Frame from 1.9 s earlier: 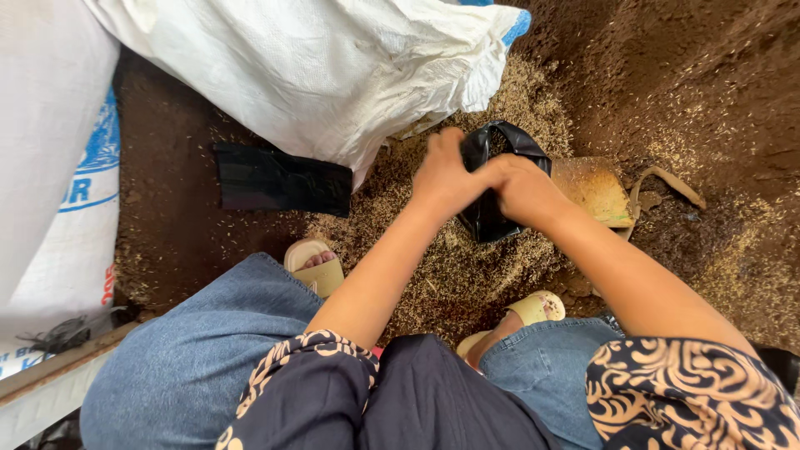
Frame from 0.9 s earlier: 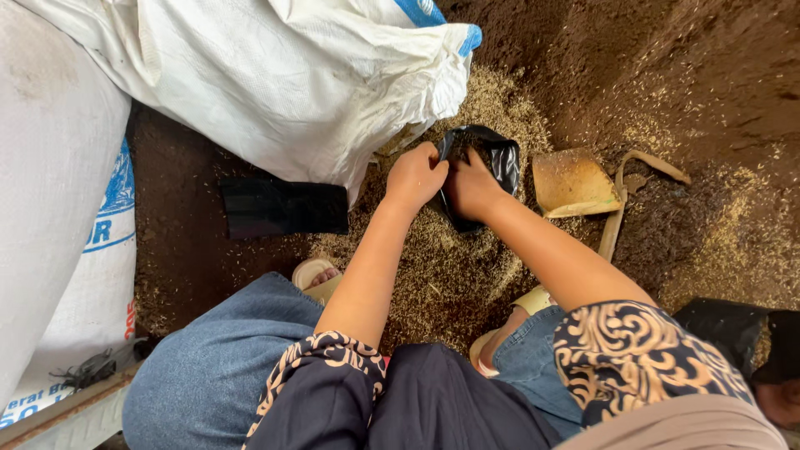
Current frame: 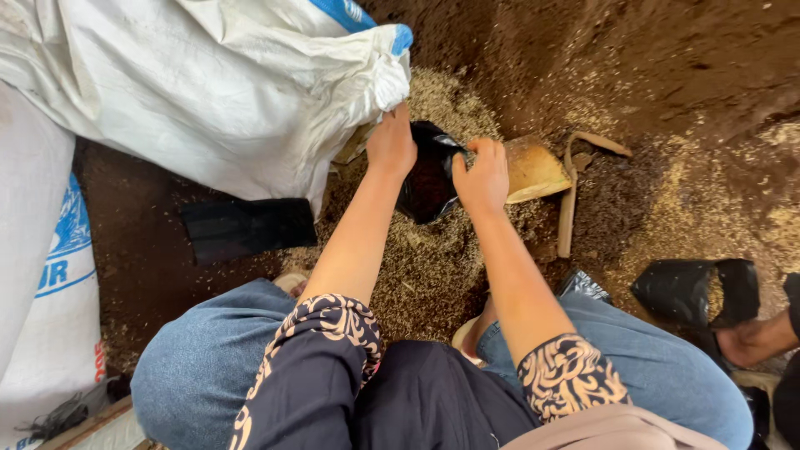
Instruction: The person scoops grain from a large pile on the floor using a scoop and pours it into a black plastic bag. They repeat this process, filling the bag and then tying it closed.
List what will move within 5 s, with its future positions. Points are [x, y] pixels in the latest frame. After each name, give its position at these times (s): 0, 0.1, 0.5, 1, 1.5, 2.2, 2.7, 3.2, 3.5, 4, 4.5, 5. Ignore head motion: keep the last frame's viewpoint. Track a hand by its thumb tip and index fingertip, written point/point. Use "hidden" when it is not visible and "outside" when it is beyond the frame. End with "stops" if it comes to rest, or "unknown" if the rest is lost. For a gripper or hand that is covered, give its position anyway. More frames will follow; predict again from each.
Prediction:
black plastic bag: [429, 171] [430, 177] [433, 179] [435, 190] [423, 186] [426, 199] [428, 214] [417, 198] [419, 200] [425, 196] stops
yellow plastic scoop: [535, 170] [535, 170] [535, 170] [535, 170] [535, 170] [535, 170] [535, 170] [535, 170] [535, 170] [517, 182] [525, 172] [481, 145]
left hand: [405, 137]/[400, 106] [407, 134]/[404, 125] [393, 179]/[382, 179] [398, 177]/[388, 181] [407, 195]/[399, 143] [438, 216]/[438, 213] [398, 214]/[374, 216] [393, 197]/[367, 181] [381, 191]/[363, 178] [336, 184]/[345, 190] [359, 220]/[341, 215] [362, 166]/[359, 174]
right hand: [462, 158]/[475, 150] [449, 184]/[482, 171] [455, 145]/[460, 137] [466, 181]/[475, 178] [434, 186]/[429, 186] [423, 222]/[427, 214] [472, 176]/[476, 170] [446, 190]/[465, 169] [458, 181]/[464, 180] [537, 178]/[545, 181] [532, 192]/[564, 177] [489, 168]/[508, 131]

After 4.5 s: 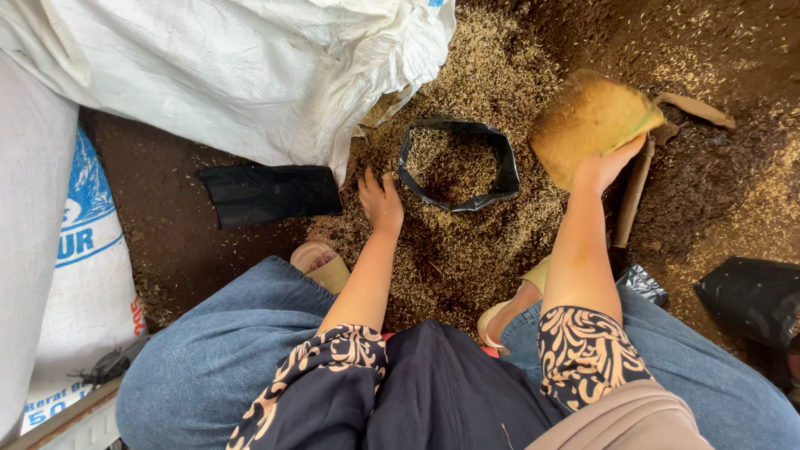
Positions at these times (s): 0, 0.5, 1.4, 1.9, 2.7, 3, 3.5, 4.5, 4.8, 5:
yellow plastic scoop: [591, 126] [540, 90] [545, 85] [585, 78] [473, 184] [597, 135] [594, 174] [602, 185] [577, 180] [507, 233]
left hand: [386, 175]/[368, 166] [390, 115]/[389, 120] [532, 60]/[523, 53] [480, 197]/[460, 229] [450, 194]/[460, 209] [452, 199]/[461, 214] [474, 238]/[453, 230] [474, 227]/[465, 232] [460, 207]/[465, 228] [455, 208]/[462, 223]
right hand: [596, 153]/[642, 137] [546, 122]/[579, 74] [543, 99]/[553, 91] [600, 84]/[613, 78] [517, 161]/[554, 117] [601, 139]/[687, 118] [596, 173]/[658, 163] [610, 190]/[643, 157] [589, 172]/[659, 110] [539, 192]/[582, 139]

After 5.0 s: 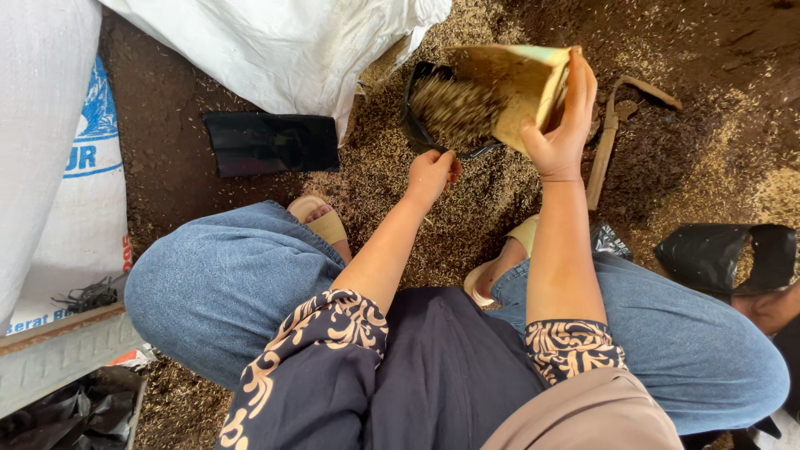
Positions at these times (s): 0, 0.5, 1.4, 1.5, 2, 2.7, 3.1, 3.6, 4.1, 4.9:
black plastic bag: [448, 111] [457, 111] [464, 87] [456, 109] [463, 108] [460, 108] [462, 106] [467, 110] stops
yellow plastic scoop: [515, 91] [559, 100] [564, 113] stops
left hand: [452, 150]/[457, 167] [442, 143]/[444, 156] [419, 87]/[415, 106] [425, 104]/[417, 108] [419, 107]/[407, 102] [434, 117]/[427, 138] [441, 139]/[440, 156] [434, 125]/[436, 153] [437, 146]/[424, 167] [425, 119]/[411, 125]
right hand: [533, 118]/[574, 52] [564, 108]/[621, 106] [508, 92]/[513, 96] [501, 101]/[510, 97] [502, 105]/[519, 106] [468, 128]/[456, 109] [457, 168]/[459, 144] [516, 97]/[513, 99] [522, 121]/[532, 132] [518, 126]/[543, 125]

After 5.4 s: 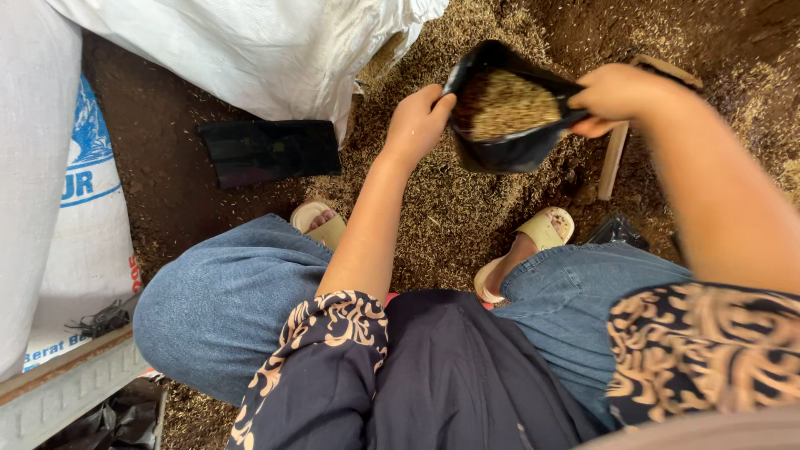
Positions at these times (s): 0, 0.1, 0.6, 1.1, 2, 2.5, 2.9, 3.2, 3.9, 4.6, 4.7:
black plastic bag: [510, 108] [556, 111] [718, 185] [703, 235] stops
stack of flat black plastic bags: [270, 151] [270, 151] [270, 151] [270, 151] [270, 151] [259, 143] [260, 147] [314, 150] [380, 145] [396, 130] [397, 131]
left hand: [451, 98]/[444, 105] [466, 93]/[460, 104] [440, 115]/[437, 118] [416, 139]/[410, 144] [330, 139]/[296, 125] [304, 144]/[304, 143] [279, 138]/[278, 135] [319, 140]/[319, 138] [423, 143]/[421, 139] [441, 161]/[436, 139] [441, 161]/[437, 140]
right hand: [575, 107]/[573, 119] [639, 99]/[628, 108] [736, 193]/[718, 196] [688, 216]/[689, 224] [419, 122]/[423, 113] [399, 132]/[399, 124] [314, 134]/[325, 105] [327, 129]/[321, 126] [434, 119]/[424, 117] [458, 101]/[436, 109] [459, 102]/[437, 111]

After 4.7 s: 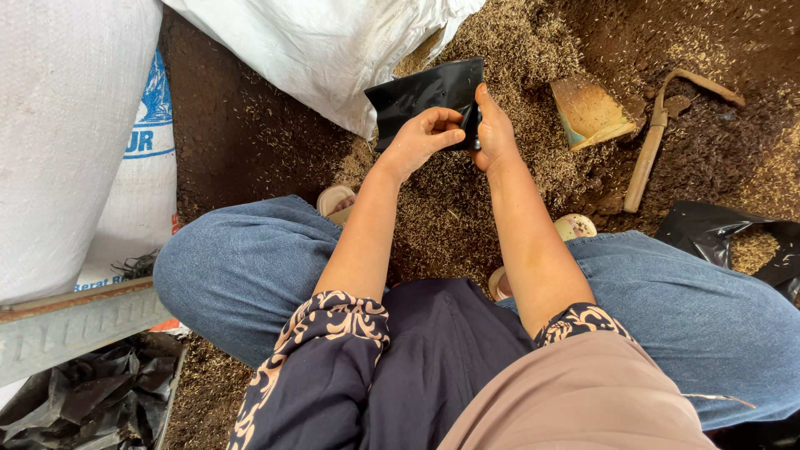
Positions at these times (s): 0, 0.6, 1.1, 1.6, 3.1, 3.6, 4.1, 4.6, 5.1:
stack of flat black plastic bags: [424, 105] [423, 99] [452, 96] [457, 115] [297, 153] stops
black plastic bag: hidden hidden hidden [520, 87] [460, 87] [462, 101] [466, 103] [453, 106] [465, 103]
left hand: [463, 135]/[461, 118] [445, 116]/[446, 118] [454, 106]/[449, 116] [454, 104]/[460, 112] [396, 92]/[375, 99] [434, 90]/[443, 96] [451, 100]/[456, 101] [444, 99]/[448, 97] [449, 98]/[441, 101]
right hand: [484, 84]/[464, 95] [464, 98]/[454, 90] [454, 99]/[463, 108] [524, 81]/[532, 91] [528, 78]/[524, 73] [438, 113]/[442, 107] [476, 90]/[474, 87] [455, 97]/[457, 98] [473, 109]/[482, 90]

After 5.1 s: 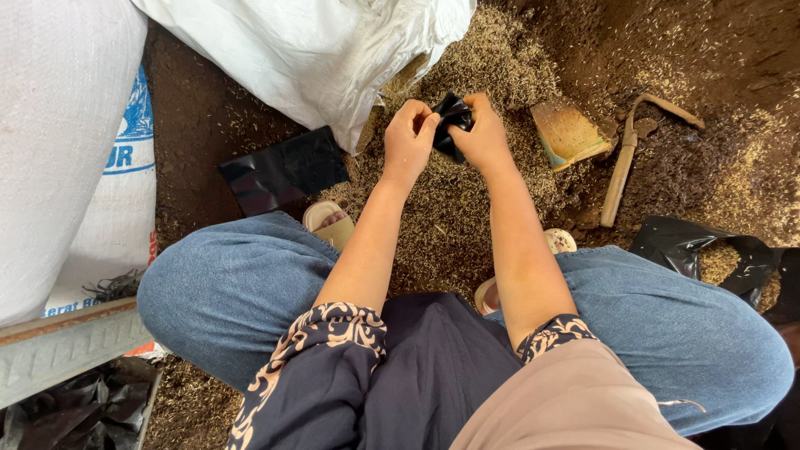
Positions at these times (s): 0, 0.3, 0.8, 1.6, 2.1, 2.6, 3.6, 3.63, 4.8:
black plastic bag: [450, 122] [451, 111] [446, 127] [435, 126] [436, 129] [446, 135] [435, 144] [431, 144] [448, 136]
left hand: [435, 117]/[427, 120] [410, 107]/[403, 114] [408, 134]/[402, 119] [419, 133]/[409, 129] [418, 126]/[402, 125] [412, 135]/[395, 135] [396, 135]/[388, 132] [393, 134]/[384, 129] [410, 147]/[398, 128]
right hand: [458, 128]/[466, 110] [497, 121]/[502, 112] [479, 144]/[482, 125] [449, 138]/[492, 102] [455, 134]/[468, 131] [475, 132]/[497, 124] [474, 159]/[489, 117] [478, 157]/[491, 113] [428, 171]/[433, 117]

